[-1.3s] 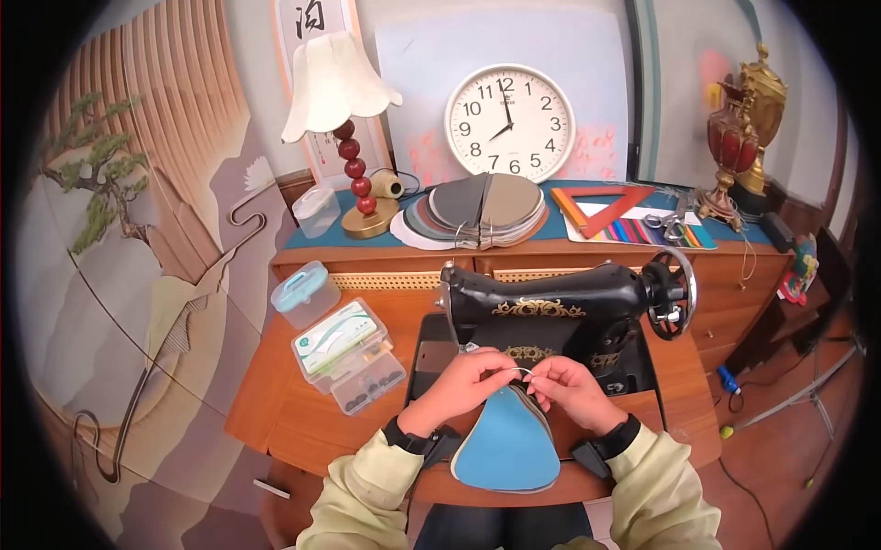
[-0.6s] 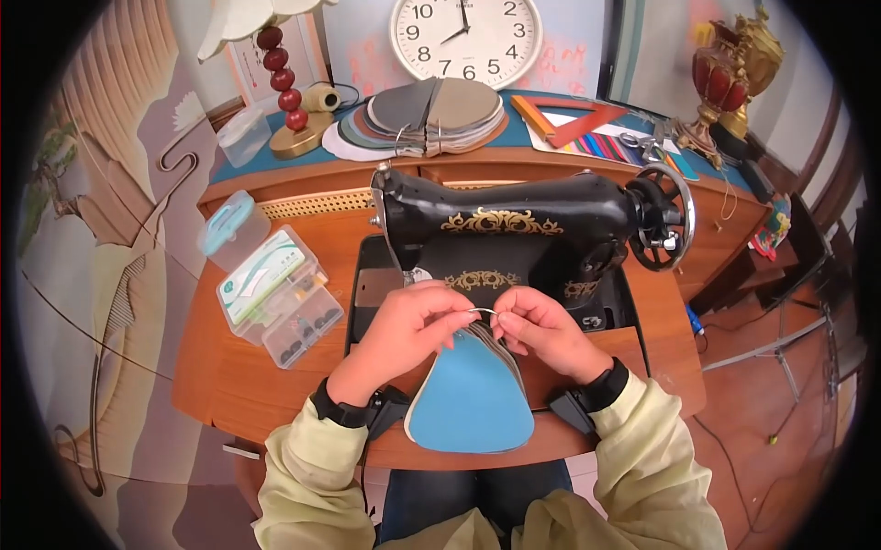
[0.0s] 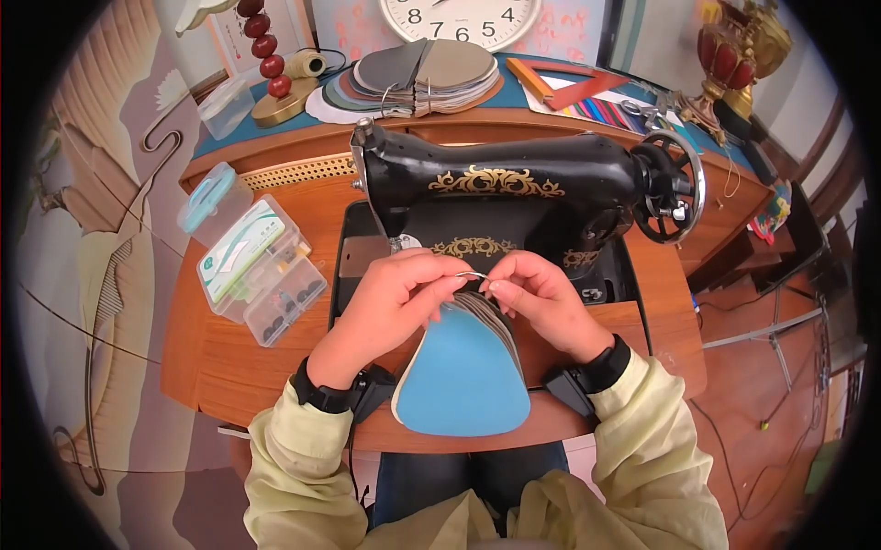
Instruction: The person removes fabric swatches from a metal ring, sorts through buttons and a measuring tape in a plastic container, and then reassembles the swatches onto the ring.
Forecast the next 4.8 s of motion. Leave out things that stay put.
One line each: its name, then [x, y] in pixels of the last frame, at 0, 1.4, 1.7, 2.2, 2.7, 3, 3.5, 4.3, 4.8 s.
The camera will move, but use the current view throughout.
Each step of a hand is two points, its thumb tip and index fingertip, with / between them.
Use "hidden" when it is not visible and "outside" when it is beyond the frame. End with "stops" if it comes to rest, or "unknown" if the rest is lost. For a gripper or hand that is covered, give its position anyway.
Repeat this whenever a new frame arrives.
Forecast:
metal binder ring: [471, 276] [478, 282] [477, 282] [477, 282] [475, 277] [475, 276] [475, 278] [446, 263] [435, 265]
swatch stack with light blue top: [463, 374] [466, 376] [467, 377] [466, 377] [465, 376] [466, 376] [465, 376] [468, 351] [465, 348]
left hand: [454, 282]/[468, 274] [462, 292]/[470, 283] [458, 288]/[468, 288] [459, 288]/[469, 291] [454, 280]/[466, 284] [451, 278]/[475, 272] [453, 279]/[469, 278] [436, 252]/[446, 248] [460, 280]/[465, 252]
right hand: [495, 288]/[487, 285] [492, 288]/[490, 288] [490, 287]/[488, 288] [492, 285]/[491, 285] [492, 282]/[491, 282] [492, 284]/[491, 283] [490, 287]/[491, 285] [505, 266]/[506, 268] [510, 263]/[509, 262]

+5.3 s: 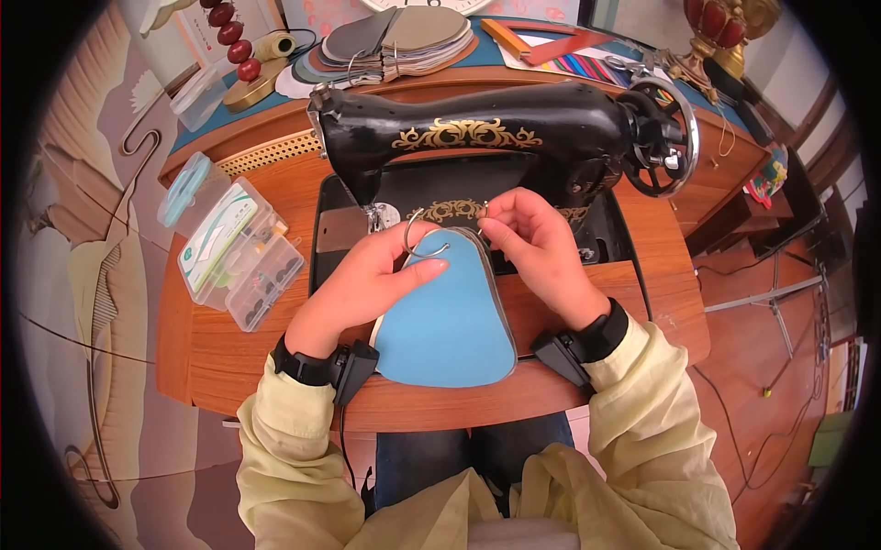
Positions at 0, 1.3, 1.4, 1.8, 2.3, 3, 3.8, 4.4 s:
metal binder ring: [417, 241] [437, 300] [437, 303] [431, 302] [431, 287] [422, 277] [432, 280] [437, 283]
left hand: [442, 266]/[453, 248] [455, 280]/[454, 255] [456, 281]/[455, 256] [454, 277]/[454, 252] [444, 265]/[441, 252] [439, 257]/[436, 243] [441, 260]/[459, 234] [440, 257]/[447, 233]
right hand: [484, 222]/[488, 218] [482, 232]/[491, 232] [481, 234]/[490, 234] [483, 233]/[493, 235] [478, 233]/[489, 233] [477, 237]/[484, 238] [483, 224]/[485, 223] [477, 238]/[475, 227]

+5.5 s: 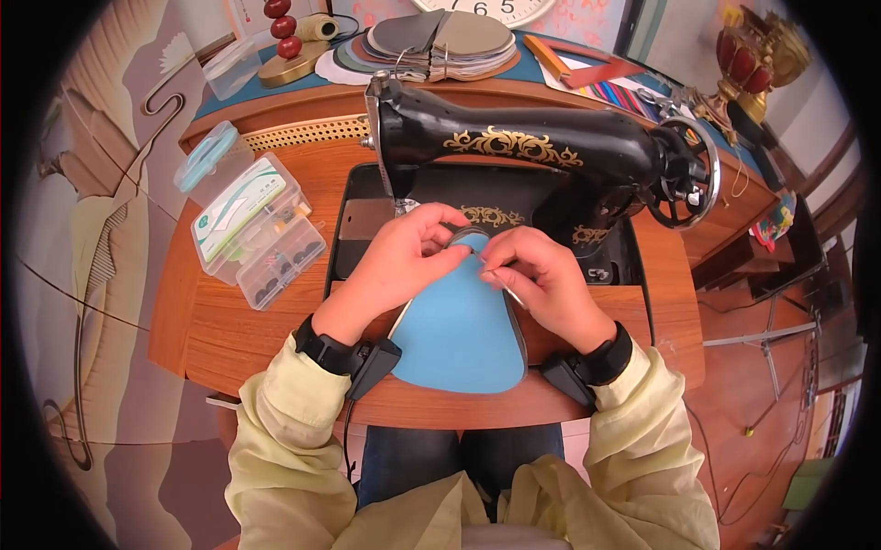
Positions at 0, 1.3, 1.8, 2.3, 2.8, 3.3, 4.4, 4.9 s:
metal binder ring: [494, 278] [484, 264] [502, 243] hidden hidden hidden [538, 241] [579, 255]
swatch stack with light blue top: [458, 324] [453, 319] [454, 315] [462, 328] [474, 312] [479, 313] [441, 308] [406, 324]
taupe swatch stack: hidden hidden hidden [522, 316] [531, 311] [540, 313] [519, 318] [531, 335]
left hand: [465, 253]/[465, 228] [457, 244]/[462, 231] [462, 242]/[474, 219] [473, 268]/[476, 233] [465, 251]/[467, 225] [458, 245]/[458, 223] [432, 238]/[431, 226] [389, 272]/[388, 233]
right hand: [492, 274]/[491, 267] [505, 271]/[493, 258] [508, 250]/[495, 243] [501, 256]/[508, 258] [511, 237]/[510, 248] [525, 224]/[514, 236] [518, 244]/[522, 243] [566, 266]/[577, 249]

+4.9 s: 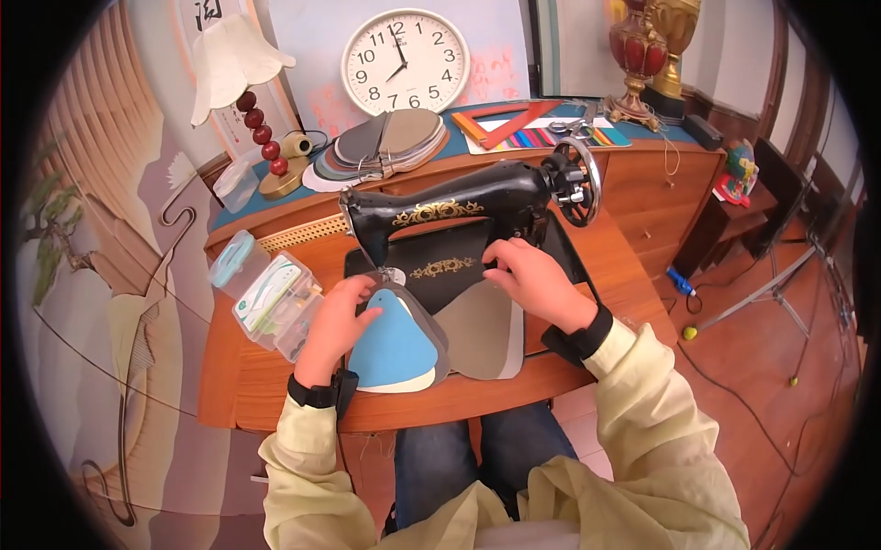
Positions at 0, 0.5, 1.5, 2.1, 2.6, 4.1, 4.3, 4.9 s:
metal binder ring: [491, 267] [503, 286] [531, 331] [534, 288] [536, 285] [449, 268] [450, 267] [454, 273]
taupe swatch stack: [479, 331] [478, 324] [483, 257] [483, 334] [478, 365] [469, 388] stops
dark gray swatch with white label: hidden hidden [470, 275] [472, 340] [468, 349] [453, 321] [450, 315] [444, 317]
left hand: [379, 313]/[373, 288] [435, 384]/[424, 334] [414, 295]/[420, 289] [445, 360]/[431, 331] [442, 322]/[453, 307] [430, 291]/[434, 269] [428, 281]/[434, 268] [430, 277]/[441, 274]
right hand: [489, 277]/[494, 264] [482, 379]/[493, 346] [517, 285]/[505, 267] [546, 286]/[532, 272] [539, 270]/[525, 253] [469, 270]/[459, 262] [470, 268]/[460, 259] [470, 274]/[460, 267]

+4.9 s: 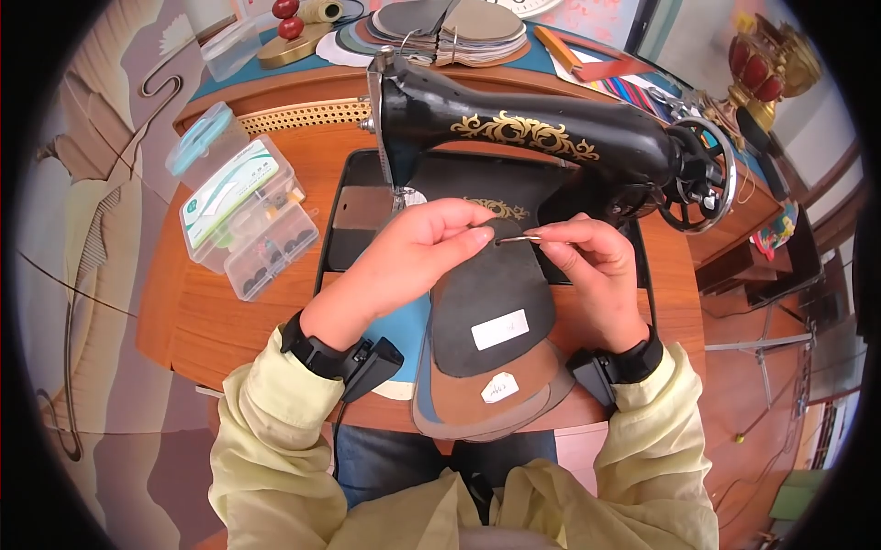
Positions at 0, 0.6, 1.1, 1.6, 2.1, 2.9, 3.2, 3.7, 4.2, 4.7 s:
metal binder ring: [526, 239] [510, 243] [503, 240] [520, 202] [551, 248] [668, 208] [658, 207] [656, 204] [651, 199] [580, 249]
dark gray swatch with white label: [491, 302] [483, 294] [481, 295] [489, 288] [493, 293] [606, 261] [586, 278] [590, 268] [584, 272] [543, 294]
brown swatch with white label: [493, 381] [493, 381] [493, 381] [493, 381] [493, 381] [485, 355] [486, 355] [489, 313] [480, 232] [497, 223]
left hand: [488, 235]/[502, 232] [483, 223]/[496, 213] [478, 220]/[488, 205] [490, 247]/[508, 226] [494, 272]/[511, 242] [455, 298]/[455, 263] [454, 291]/[455, 270] [468, 239]/[462, 229] [443, 172]/[440, 148] [460, 196]/[466, 151]
right hand: [546, 247]/[537, 234] [528, 260]/[530, 247] [546, 242]/[560, 242] [555, 250]/[530, 236] [548, 253]/[547, 250] [648, 234]/[639, 219] [642, 231]/[635, 224] [643, 224]/[635, 223] [638, 218]/[628, 216] [584, 252]/[584, 254]

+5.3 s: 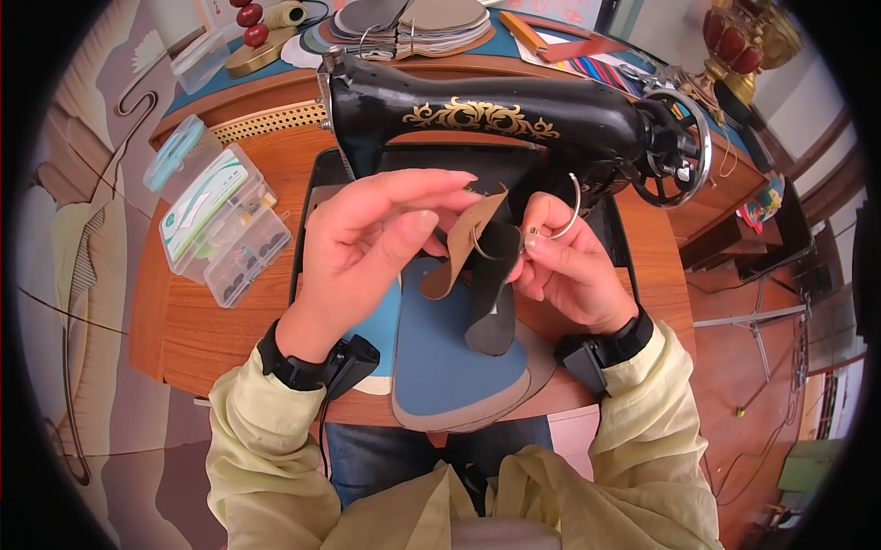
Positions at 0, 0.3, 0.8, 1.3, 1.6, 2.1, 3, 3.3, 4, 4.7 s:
metal binder ring: [531, 231] [576, 201] [602, 180] [605, 175] [609, 171] [602, 173] [591, 188] [539, 237] [529, 236] [543, 224]
dark gray swatch with white label: [494, 286] [523, 284] [561, 285] [572, 282] [576, 272] [575, 273] [563, 273] [496, 298] stops
brown swatch with white label: [463, 243] [499, 254] [531, 258] [539, 253] [552, 246] [548, 247] [539, 258] [477, 259] [468, 271] [477, 266]
dark blue swatch: [453, 352] [453, 352] [453, 348] [456, 345] [455, 260] [428, 221] [435, 213] [435, 216] [442, 230] [450, 250]
left hand: [432, 225]/[455, 174] [455, 233]/[470, 189] [426, 288]/[428, 257] [428, 264]/[429, 256] [427, 207]/[434, 190] [410, 211]/[392, 149] [387, 169]/[395, 117] [411, 198]/[417, 148] [430, 223]/[438, 186] [439, 241]/[459, 208]
right hand: [534, 235]/[535, 237] [575, 212]/[572, 211] [598, 198]/[590, 199] [601, 195]/[591, 196] [604, 192]/[594, 193] [602, 191]/[591, 194] [594, 206]/[586, 210] [535, 242]/[534, 242] [525, 241]/[529, 247] [540, 224]/[540, 231]

